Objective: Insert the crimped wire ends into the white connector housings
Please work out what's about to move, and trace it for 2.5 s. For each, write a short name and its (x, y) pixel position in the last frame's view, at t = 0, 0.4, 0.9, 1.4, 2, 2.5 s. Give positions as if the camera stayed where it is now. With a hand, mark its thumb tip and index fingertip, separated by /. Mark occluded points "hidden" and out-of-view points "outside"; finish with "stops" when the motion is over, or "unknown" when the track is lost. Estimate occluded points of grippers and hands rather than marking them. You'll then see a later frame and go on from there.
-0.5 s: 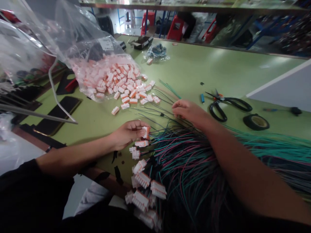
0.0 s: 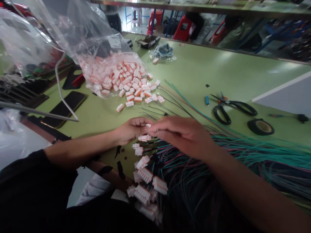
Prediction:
white and orange connector housing: (148, 127) (149, 128) (149, 128) (149, 128) (150, 131) (152, 135)
left hand: (152, 130)/(154, 127) (152, 129)/(153, 125) (152, 129)/(153, 124) (152, 129)/(153, 125) (154, 130)/(153, 128) (157, 137)/(155, 134)
right hand: (154, 133)/(144, 133) (161, 124)/(159, 128) (163, 125)/(161, 129) (164, 126)/(164, 131) (159, 128)/(159, 135) (172, 110)/(169, 113)

